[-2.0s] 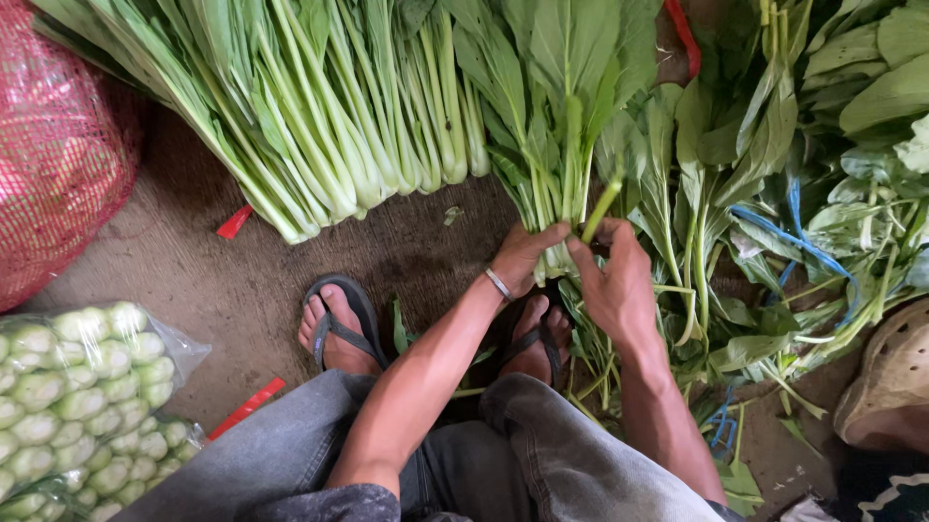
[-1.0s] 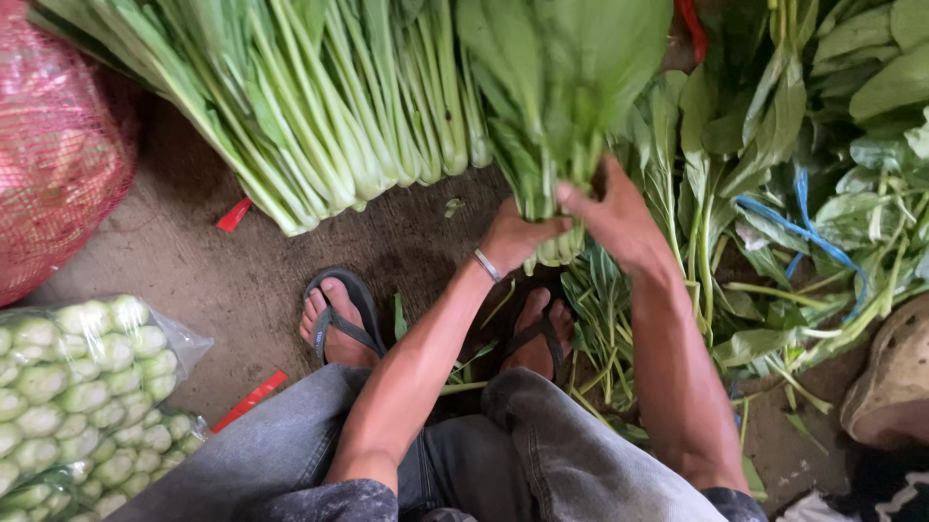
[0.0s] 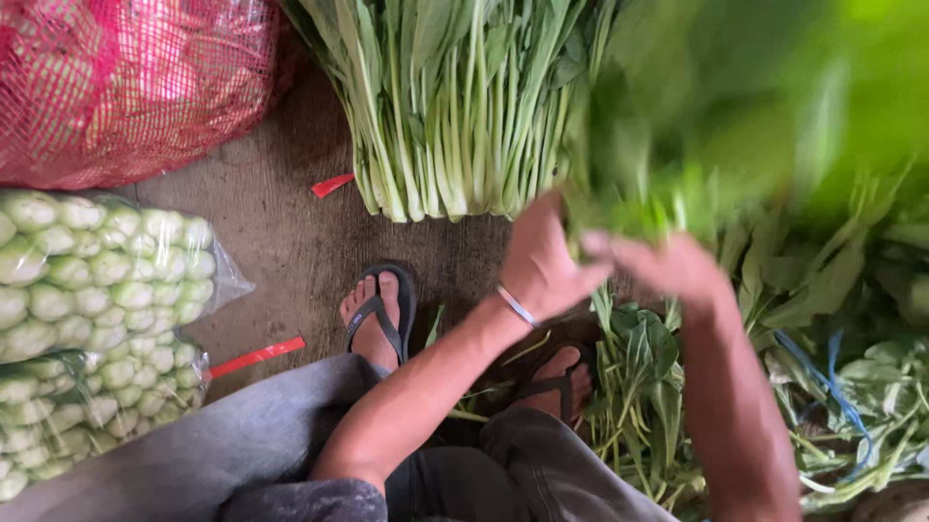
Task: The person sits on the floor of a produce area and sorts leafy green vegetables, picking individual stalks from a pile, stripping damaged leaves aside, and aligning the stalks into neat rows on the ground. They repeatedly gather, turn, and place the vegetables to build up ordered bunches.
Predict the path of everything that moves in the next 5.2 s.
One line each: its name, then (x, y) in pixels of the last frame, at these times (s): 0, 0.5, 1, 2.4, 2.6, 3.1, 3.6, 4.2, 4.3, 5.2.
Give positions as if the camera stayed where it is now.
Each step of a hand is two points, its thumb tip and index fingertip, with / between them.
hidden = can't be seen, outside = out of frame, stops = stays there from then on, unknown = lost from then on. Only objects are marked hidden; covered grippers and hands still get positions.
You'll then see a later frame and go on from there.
large bunch of leafy greens: (697, 123) (564, 93) (575, 95) (616, 69) stops
long red plastic tie: (788, 174) (788, 174) (788, 174) (628, 194) (667, 184) (720, 186) (720, 186) (720, 186) (720, 186) (732, 251)
long loose leaf with stem: hidden (765, 89) (765, 89) (765, 89) (775, 90) (746, 178) (724, 162) (681, 289) (681, 289) (692, 220)
clump of leaf trimmings: (772, 293) (772, 293) (772, 293) (772, 293) (772, 293) (727, 334) (693, 336) (645, 491) (663, 473) (663, 473)
left hand: (613, 249)/(594, 197) (543, 241)/(521, 202) (553, 240)/(526, 193) (582, 195)/(589, 190) (594, 177)/(584, 181) (602, 180)/(591, 178) (630, 163)/(604, 153) (628, 224)/(623, 175) (612, 234)/(617, 186) (711, 307)/(721, 297)
right hand: (601, 243)/(585, 224) (552, 158)/(596, 137) (589, 135)/(636, 117) (621, 212)/(633, 190) (672, 210)/(710, 165) (663, 355)/(691, 326) (604, 349)/(647, 348) (629, 465)/(642, 460) (675, 380)/(701, 376) (874, 457)/outside

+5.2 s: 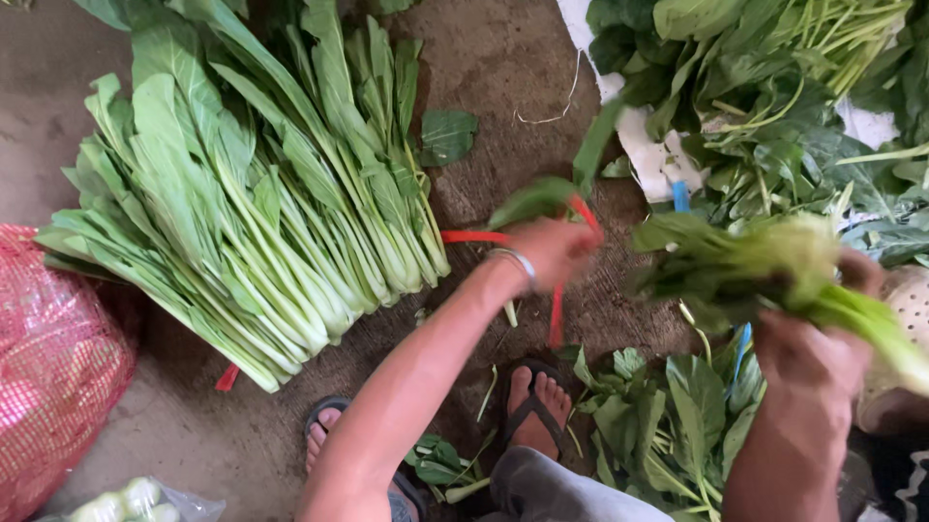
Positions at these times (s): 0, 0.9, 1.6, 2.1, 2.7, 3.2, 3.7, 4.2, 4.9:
small handful of leafy stalks: (777, 268) (631, 283) (555, 286) (531, 314) (516, 280) (514, 228) (586, 209) (369, 179) (376, 182)
long red plastic tie: (578, 210) (583, 129) stops
single leafy green stalk: hidden hidden hidden (163, 318) (203, 363) stops
long loose leaf with stem: (540, 200) (613, 166) stops
left hand: (593, 264)/(597, 249) (579, 241)/(592, 230) (522, 264)/(558, 224) (525, 296)/(548, 218) (538, 284)/(536, 247) (496, 257)/(479, 226) (570, 346)/(528, 284) (386, 325)/(400, 304) (299, 372)/(283, 388)
right hand: (774, 311)/(817, 280) (700, 272)/(661, 266) (551, 291)/(582, 248) (534, 271)/(536, 244) (520, 292)/(546, 271) (540, 366)/(508, 333) (587, 255)/(581, 222) (376, 249)/(385, 186) (382, 245)/(371, 189)

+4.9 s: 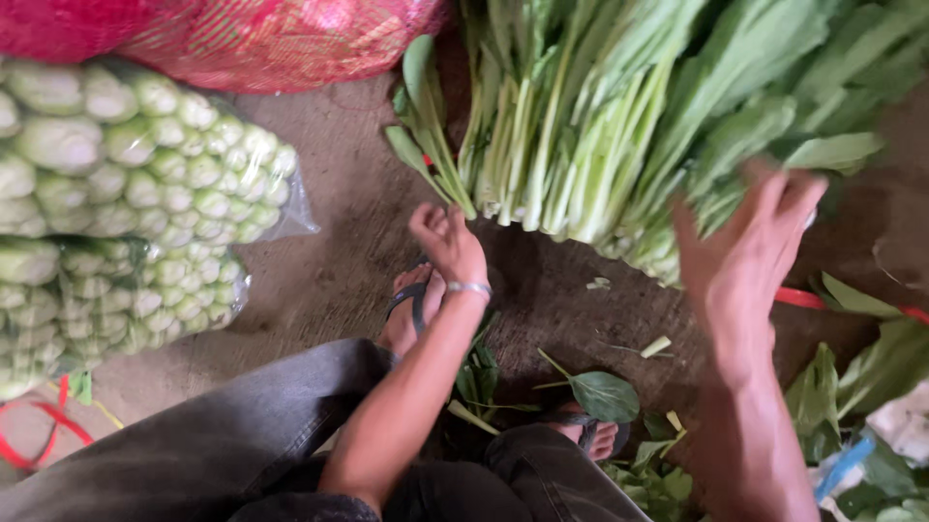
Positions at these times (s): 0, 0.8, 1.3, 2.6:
single leafy green stalk: (428, 130) (420, 132) (646, 131) (669, 79)
left hand: (456, 207)/(429, 203) (431, 169)/(428, 169) (624, 177)/(615, 140) (608, 264)/(655, 232)
right hand: (670, 212)/(745, 170) (615, 265)/(625, 231) (660, 218)/(702, 174) (708, 251)/(742, 243)

